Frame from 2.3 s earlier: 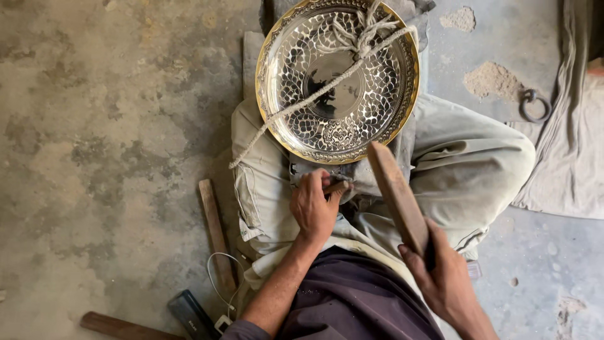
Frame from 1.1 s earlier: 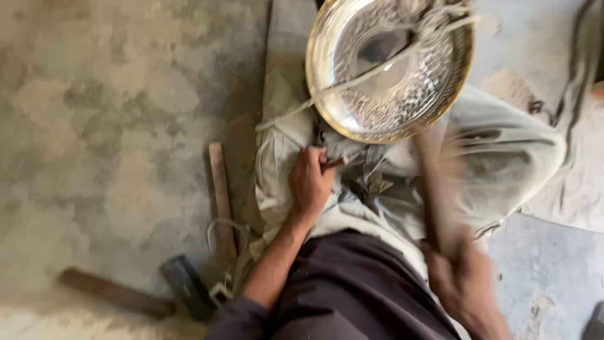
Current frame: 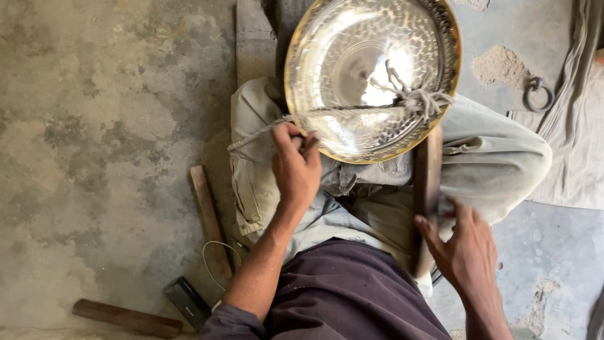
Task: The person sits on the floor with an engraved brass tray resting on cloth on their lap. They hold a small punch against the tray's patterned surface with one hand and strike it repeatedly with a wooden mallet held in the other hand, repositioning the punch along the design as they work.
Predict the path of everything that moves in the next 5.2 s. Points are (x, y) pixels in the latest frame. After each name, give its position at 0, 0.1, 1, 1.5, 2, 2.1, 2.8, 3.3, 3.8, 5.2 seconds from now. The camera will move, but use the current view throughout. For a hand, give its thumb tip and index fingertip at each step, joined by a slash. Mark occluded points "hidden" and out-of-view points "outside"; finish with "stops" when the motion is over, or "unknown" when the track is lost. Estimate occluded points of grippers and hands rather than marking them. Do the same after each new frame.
engraved brass tray: (372, 74) (389, 75) (355, 83) (358, 81) stops
wooden mallet stick: (428, 198) (421, 198) (421, 198) (421, 198) (421, 198) (421, 198) (421, 198) (460, 170) (481, 29) (436, 25)
small metal punch: (307, 144) (327, 147) (359, 200) (306, 157) (259, 126) (250, 116) (244, 94) (323, 120) (346, 125) (348, 123)
knotted white rope: (354, 110) (362, 112) (358, 139) (372, 96) (353, 72) (352, 71) (353, 50) stops
left hand: (315, 136)/(297, 133) (331, 141)/(310, 134) (352, 187)/(358, 171) (310, 154)/(297, 138) (269, 122)/(253, 115) (262, 112)/(255, 112) (256, 102)/(247, 95) (344, 130)/(334, 116) (364, 134)/(353, 127) (365, 129)/(353, 126)
right hand: (420, 221)/(452, 198) (441, 186)/(475, 162) (415, 113)/(427, 105) (450, 57)/(469, 28) (408, 111)/(422, 110) (407, 110)/(415, 113) (448, 164)/(462, 149) (432, 194)/(460, 170) (481, 109)/(487, 66) (449, 94)/(435, 67)

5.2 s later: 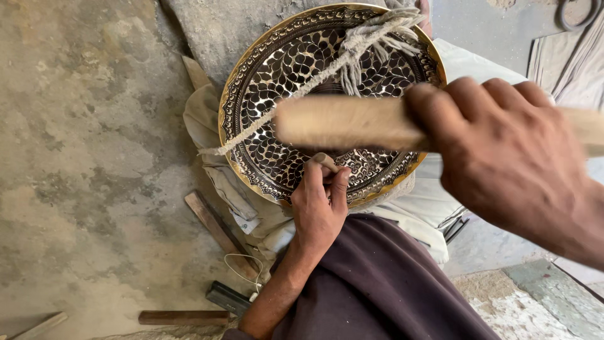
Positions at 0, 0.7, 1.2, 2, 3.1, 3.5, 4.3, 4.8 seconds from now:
wooden mallet stick: (406, 125) (406, 134) (408, 128) (393, 116) (512, 147) (480, 166) (485, 148) (467, 157)
small metal punch: (327, 163) (330, 172) (330, 166) (321, 171) (375, 162) stops
left hand: (347, 169)/(333, 164) (347, 171)/(333, 162) (347, 170)/(334, 166) (341, 171)/(325, 169) (371, 175)/(380, 151) (372, 176)/(380, 152) (370, 177)/(375, 155) (367, 178)/(376, 157)
right hand: (442, 136)/(421, 98) (442, 138)/(415, 99) (440, 139)/(429, 107) (421, 129)/(399, 79) (478, 180)/(497, 143) (475, 182)/(477, 150) (477, 186)/(474, 159) (468, 197)/(470, 166)

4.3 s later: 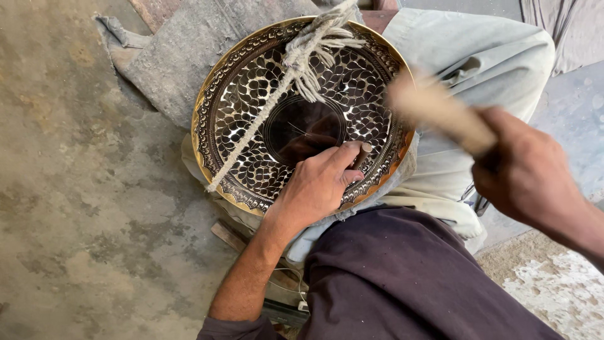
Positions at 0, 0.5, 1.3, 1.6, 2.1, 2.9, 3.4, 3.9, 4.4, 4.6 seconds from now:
wooden mallet stick: (455, 121) (447, 133) (452, 136) (452, 141) (428, 112) (452, 118) (431, 131) (456, 107) (433, 123) (454, 108)
small metal punch: (361, 156) (363, 158) (366, 158) (362, 161) (346, 156) (346, 159) (348, 161) stops
left hand: (361, 173)/(359, 151) (360, 174)/(362, 151) (362, 173)/(365, 148) (361, 173)/(363, 150) (354, 170)/(343, 150) (351, 174)/(346, 151) (350, 174)/(346, 151) (351, 174)/(351, 149) stops
right hand: (481, 151)/(469, 123) (477, 164)/(470, 131) (479, 166)/(476, 125) (488, 145)/(476, 114) (473, 115)/(445, 69) (495, 115)/(478, 94) (462, 139)/(455, 100) (459, 146)/(462, 103) (464, 155)/(455, 115) (465, 153)/(454, 121)

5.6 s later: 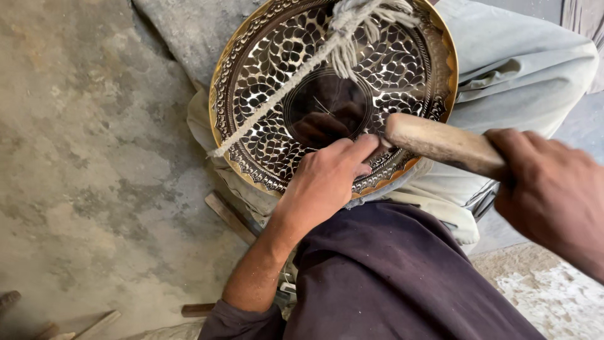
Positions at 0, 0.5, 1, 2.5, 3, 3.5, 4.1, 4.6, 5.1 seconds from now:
wooden mallet stick: (467, 151) (433, 106) (423, 115) (405, 119) (419, 97) (417, 111) (354, 113) (365, 122) (355, 110)
small metal punch: (380, 148) (331, 153) (328, 149) (330, 156) (338, 144) (309, 164) (310, 163) (316, 166) (312, 161)
left hand: (365, 162)/(370, 137) (344, 159)/(332, 145) (343, 156)/(330, 141) (343, 157)/(332, 139) (348, 159)/(336, 136) (330, 166)/(315, 165) (329, 168)/(315, 163) (330, 165)/(315, 162) (330, 164)/(318, 167)
right hand: (512, 163)/(497, 134) (494, 108)/(445, 78) (483, 102)/(450, 60) (464, 110)/(437, 80) (457, 119)/(448, 73) (463, 113)/(433, 81) (424, 120)/(379, 84) (411, 110)/(368, 83) (414, 113)/(391, 88)

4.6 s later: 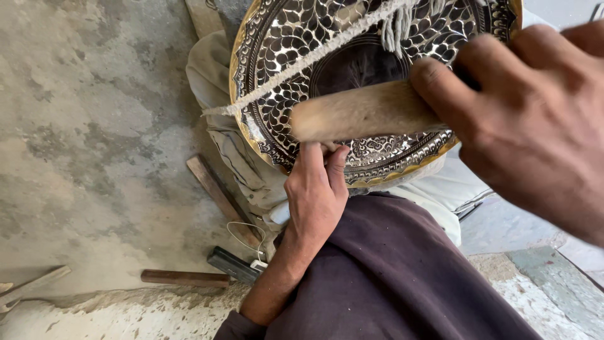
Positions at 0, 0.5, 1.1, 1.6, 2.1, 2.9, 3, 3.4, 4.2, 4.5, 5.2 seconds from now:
engraved brass tray: (371, 66) (371, 66) (371, 66) (371, 66) (353, 77) (348, 85) (353, 74) stops
wooden mallet stick: (406, 106) (392, 92) (377, 88) outside (527, 193) (516, 177) (516, 177) outside (517, 67) (477, 96) (493, 96)
small metal punch: (329, 146) (326, 140) (322, 140) (209, 154) (273, 165) (277, 177) (302, 167) (365, 106) (380, 98) (382, 111) (384, 106)
left hand: (345, 148)/(329, 142) (346, 147)/(332, 147) (344, 148)/(327, 148) (243, 158)/(224, 154) (288, 163)/(276, 157) (307, 189)/(287, 171) (329, 181)/(315, 161) (384, 119)/(376, 88) (391, 115)/(381, 91) (397, 115)/(391, 92) (394, 117)/(381, 106)
right hand: (460, 102)/(423, 62) (458, 107)/(440, 74) (455, 98)/(426, 66) (548, 155)/(596, 138) (492, 192)/(527, 172) (484, 182)/(516, 165) (488, 180)/(509, 166) (553, 172)/(593, 123) (517, 121)/(555, 65) (509, 101)/(512, 78) (519, 100)/(539, 71)

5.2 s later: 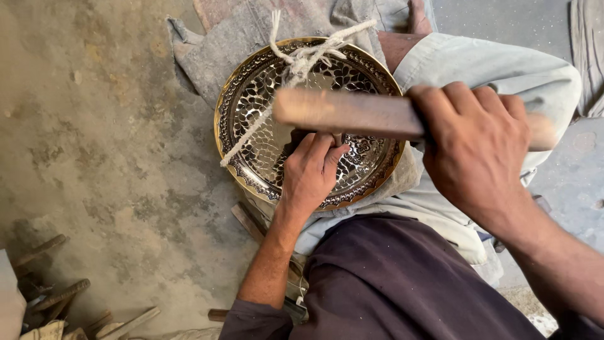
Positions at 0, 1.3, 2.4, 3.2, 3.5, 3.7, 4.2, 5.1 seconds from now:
wooden mallet stick: (401, 117) (452, 112) (415, 112) (447, 95) (428, 124) (422, 117) (399, 108) (476, 104)
small metal punch: (338, 140) (354, 125) (337, 144) (341, 137) (341, 143) (344, 137) (331, 141) (336, 141)
left hand: (348, 146)/(336, 140) (357, 143)/(351, 119) (346, 151)/(337, 127) (347, 152)/(341, 128) (351, 153)/(348, 130) (351, 148)/(349, 128) (340, 154)/(332, 133) (344, 156)/(336, 129)
right hand: (425, 116)/(423, 93) (431, 136)/(452, 94) (477, 120)/(452, 99) (475, 128)/(437, 98) (468, 134)/(448, 100) (471, 132)/(451, 101) (444, 120)/(429, 85) (443, 124)/(449, 100)

